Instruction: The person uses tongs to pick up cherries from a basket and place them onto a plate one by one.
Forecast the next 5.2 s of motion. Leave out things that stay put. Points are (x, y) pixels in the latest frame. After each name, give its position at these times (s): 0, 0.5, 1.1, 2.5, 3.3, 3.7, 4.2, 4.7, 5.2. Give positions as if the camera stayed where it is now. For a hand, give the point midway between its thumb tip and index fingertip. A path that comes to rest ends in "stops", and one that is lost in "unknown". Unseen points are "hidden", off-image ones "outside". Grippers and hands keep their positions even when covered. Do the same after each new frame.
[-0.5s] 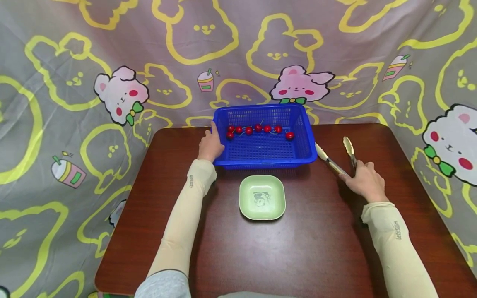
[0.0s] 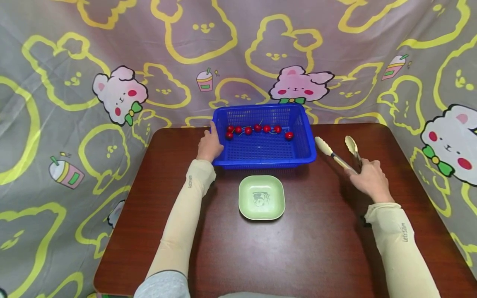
metal tongs with cream tips: (345, 162) (348, 153) (343, 142) (309, 136) (290, 137) (285, 135) (286, 135) (286, 136) (285, 138)
right hand: (354, 165) (358, 158) (351, 151) (317, 148) (298, 147) (292, 145) stops

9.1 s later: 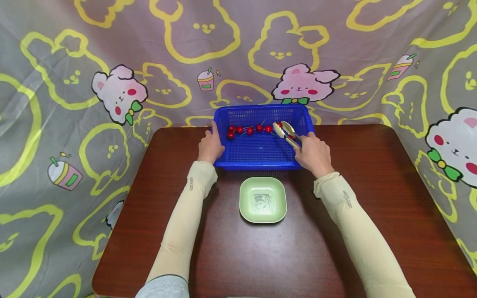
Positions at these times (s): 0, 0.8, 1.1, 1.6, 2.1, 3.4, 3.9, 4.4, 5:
metal tongs with cream tips: (291, 138) (290, 139) (292, 141) (295, 148) (297, 159) (279, 197) (276, 201) stops
red cherry: (279, 125) (276, 124) (276, 125) (277, 131) (273, 139) (251, 183) (250, 189) stops
right hand: (298, 145) (300, 145) (301, 147) (306, 156) (307, 170) (291, 206) (287, 210) stops

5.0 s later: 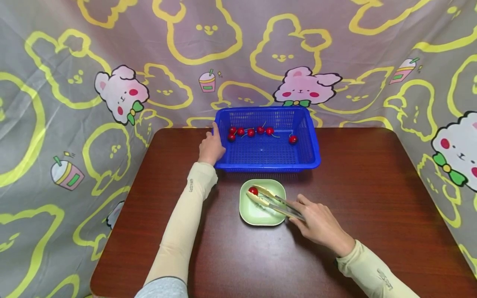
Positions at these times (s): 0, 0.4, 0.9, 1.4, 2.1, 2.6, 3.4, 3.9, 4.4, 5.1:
metal tongs with cream tips: (277, 204) (277, 202) (281, 198) (294, 161) (289, 145) (285, 142) stops
right hand: (288, 212) (288, 211) (297, 207) (307, 172) (298, 152) (293, 150) (289, 148) stops

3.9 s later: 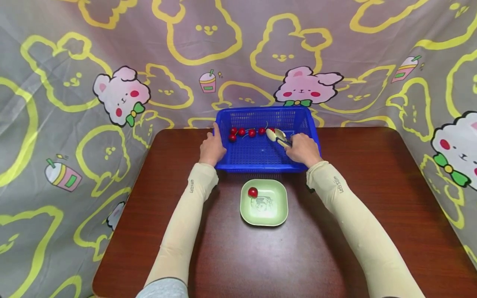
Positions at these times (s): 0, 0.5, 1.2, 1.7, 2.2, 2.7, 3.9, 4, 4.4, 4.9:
metal tongs with cream tips: (282, 140) (282, 140) (284, 140) (285, 144) (289, 150) (291, 161) (293, 196) (293, 197) (290, 202) (289, 204)
red cherry: (273, 131) (273, 130) (270, 127) (269, 128) (269, 132) (268, 143) (263, 180) (263, 182) (263, 188) (262, 191)
right hand: (289, 148) (289, 146) (292, 146) (294, 151) (299, 158) (303, 172) (307, 205) (306, 206) (303, 209) (301, 212)

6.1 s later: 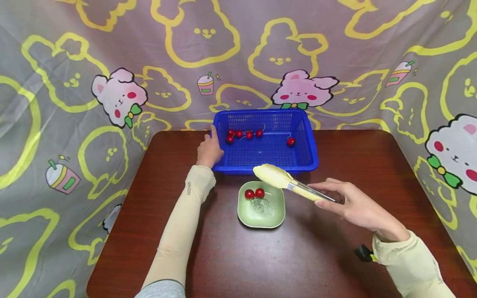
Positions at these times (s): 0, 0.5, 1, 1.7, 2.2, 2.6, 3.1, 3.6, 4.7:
metal tongs with cream tips: (294, 185) (298, 160) (294, 153) (280, 143) (275, 141) stops
right hand: (310, 197) (313, 174) (310, 168) (291, 154) (283, 150) (281, 152) (278, 147) stops

